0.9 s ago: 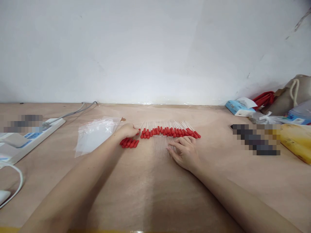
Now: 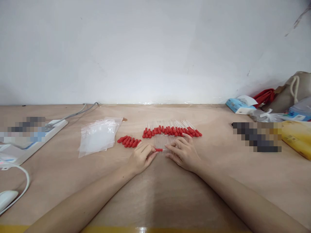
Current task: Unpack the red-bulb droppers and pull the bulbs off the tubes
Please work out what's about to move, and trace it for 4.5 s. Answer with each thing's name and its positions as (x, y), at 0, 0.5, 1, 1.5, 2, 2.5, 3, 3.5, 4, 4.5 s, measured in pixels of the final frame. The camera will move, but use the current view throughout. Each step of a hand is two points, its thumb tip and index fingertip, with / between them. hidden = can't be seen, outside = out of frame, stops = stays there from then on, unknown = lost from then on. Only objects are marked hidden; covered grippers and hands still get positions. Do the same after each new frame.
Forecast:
red rubber bulb: (158, 150) (159, 156) (158, 160) (130, 126) (121, 136) stops
clear dropper tube: (168, 150) (166, 156) (166, 160) (170, 138) (167, 145) (167, 147) hidden hidden hidden hidden
red rubber bulb: (144, 135) (144, 135) (144, 135) (144, 135) (144, 135) (144, 135) (145, 134) (145, 132) (158, 150) (157, 157)
clear dropper tube: hidden hidden hidden hidden hidden hidden (147, 126) (153, 122) (167, 150) (165, 157)
left hand: (156, 153)/(155, 153) (160, 157)/(159, 156) (159, 159)/(158, 161) (129, 129)/(132, 124) (125, 134)/(122, 136) (128, 131)/(126, 133) (147, 129)/(143, 135) (143, 135)/(141, 138) (155, 154)/(157, 149) (159, 158)/(155, 159)
right hand: (168, 153)/(166, 147) (169, 157)/(168, 156) (170, 161)/(167, 159) (175, 141)/(172, 138) (166, 146)/(167, 143) (163, 151)/(166, 144) (171, 145)/(172, 145) (172, 145)/(173, 134) (169, 150)/(165, 148) (168, 157)/(167, 156)

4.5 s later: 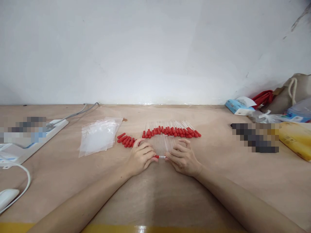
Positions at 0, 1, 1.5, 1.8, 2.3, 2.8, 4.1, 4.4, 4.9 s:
red rubber bulb: (156, 157) (122, 127) (120, 134) stops
clear dropper tube: (164, 157) (170, 139) (168, 146) (168, 147) hidden hidden hidden hidden hidden
red rubber bulb: (144, 135) (144, 135) (144, 135) (144, 135) (144, 133) (148, 134) (160, 158) (159, 158) (147, 142)
clear dropper tube: hidden (145, 127) (145, 127) (145, 127) (146, 126) (157, 130) (167, 158) (167, 158) (171, 139)
left hand: (158, 158)/(155, 159) (123, 128)/(122, 125) (123, 131)/(121, 135) (139, 137)/(137, 138) (144, 136)/(140, 140) (145, 139)/(144, 142) (158, 158)/(158, 160) (157, 158)/(157, 161) (143, 143)/(149, 139)
right hand: (167, 157)/(166, 156) (174, 141)/(173, 143) (166, 151)/(168, 143) (173, 143)/(171, 142) (175, 142)/(172, 143) (176, 144)/(177, 132) (170, 158)/(167, 156) (171, 158)/(166, 157) (181, 144)/(176, 139)

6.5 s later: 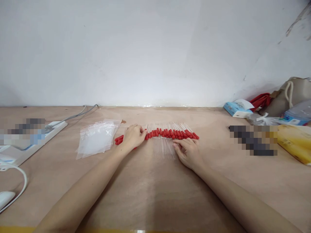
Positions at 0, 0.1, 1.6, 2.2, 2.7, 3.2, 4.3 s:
red rubber bulb: (145, 131) (144, 130) (144, 144) (124, 136) hidden hidden hidden
clear dropper tube: (147, 124) (147, 120) (173, 142) (171, 145) (176, 143) (178, 151) hidden
red rubber bulb: hidden hidden (144, 137) (144, 137) (144, 137) (145, 136) (158, 151)
clear dropper tube: hidden hidden (147, 129) (147, 129) (147, 129) (148, 128) (168, 152)
left hand: (146, 131)/(143, 134) (145, 133)/(142, 135) (142, 145)/(146, 142) (126, 137)/(122, 135) (131, 135)/(128, 136) (146, 138)/(142, 140) (157, 153)/(157, 148)
right hand: (176, 144)/(174, 143) (177, 144)/(175, 137) (179, 146)/(174, 142) (167, 151)/(169, 143) (182, 145)/(186, 148) (183, 151)/(186, 158) (170, 153)/(167, 150)

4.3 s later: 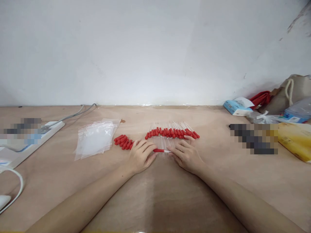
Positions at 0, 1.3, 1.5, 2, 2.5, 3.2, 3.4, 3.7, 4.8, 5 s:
red rubber bulb: (158, 151) (134, 129) (118, 123) (116, 136) (117, 136) (117, 136) (117, 136) (117, 136) (117, 136) hidden
clear dropper tube: (169, 151) (180, 142) (179, 147) (175, 151) hidden hidden hidden hidden hidden hidden
red rubber bulb: (147, 137) (147, 137) (147, 137) (147, 137) (147, 137) (153, 145) (158, 147) (159, 150) (151, 148) (131, 124)
clear dropper tube: hidden hidden hidden hidden (150, 128) (165, 143) (169, 147) (168, 151) (179, 149) (179, 142)
left hand: (157, 153)/(158, 148) (133, 132)/(137, 126) (118, 126)/(117, 121) (117, 131)/(116, 135) (150, 141)/(144, 137) (150, 146)/(147, 147) (154, 149)/(153, 149) (158, 153)/(160, 145) (149, 148)/(153, 149) (128, 127)/(131, 124)
right hand: (171, 153)/(168, 149) (185, 144)/(183, 143) (182, 144)/(180, 145) (174, 151)/(175, 146) (183, 142)/(182, 147) (176, 147)/(179, 132) (173, 150)/(170, 142) (169, 151)/(166, 148) (180, 152)/(176, 150) (183, 144)/(179, 141)

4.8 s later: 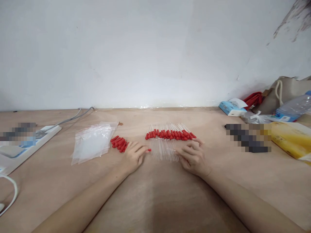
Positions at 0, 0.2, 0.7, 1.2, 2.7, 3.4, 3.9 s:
red rubber bulb: (149, 150) (128, 126) (118, 138) hidden hidden hidden hidden
clear dropper tube: (176, 151) (177, 143) (173, 149) (177, 149) hidden hidden hidden
red rubber bulb: hidden hidden hidden (147, 135) (157, 160) (157, 165) (121, 127)
clear dropper tube: hidden hidden hidden hidden (165, 160) (165, 165) (177, 146)
left hand: (147, 150)/(151, 151) (126, 130)/(129, 126) (120, 137)/(116, 139) (149, 138)/(145, 137) (158, 163)/(159, 158) (152, 163)/(154, 166) (119, 130)/(122, 126)
right hand: (178, 153)/(174, 151) (180, 145)/(177, 143) (173, 151)/(171, 148) (178, 143)/(177, 145) (167, 160)/(167, 160) (172, 164)/(170, 163) (178, 146)/(177, 147)

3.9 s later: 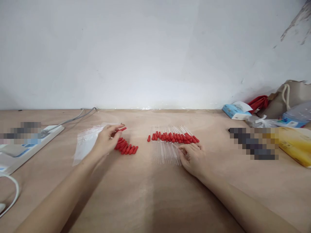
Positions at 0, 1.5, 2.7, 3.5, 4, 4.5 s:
red rubber bulb: (149, 138) (143, 139) (156, 167) (112, 134) (115, 140) hidden
clear dropper tube: (151, 131) (148, 127) (165, 167) (177, 148) (177, 152) (177, 145)
left hand: (121, 132)/(124, 127) (142, 142)/(140, 144) (157, 166)/(155, 167) (111, 137)/(109, 133) (118, 140)/(118, 139) (138, 139)/(139, 139)
right hand: (181, 150)/(180, 150) (181, 149)/(179, 141) (170, 167)/(169, 167) (181, 150)/(178, 150) (173, 158)/(174, 150) (182, 148)/(178, 146)

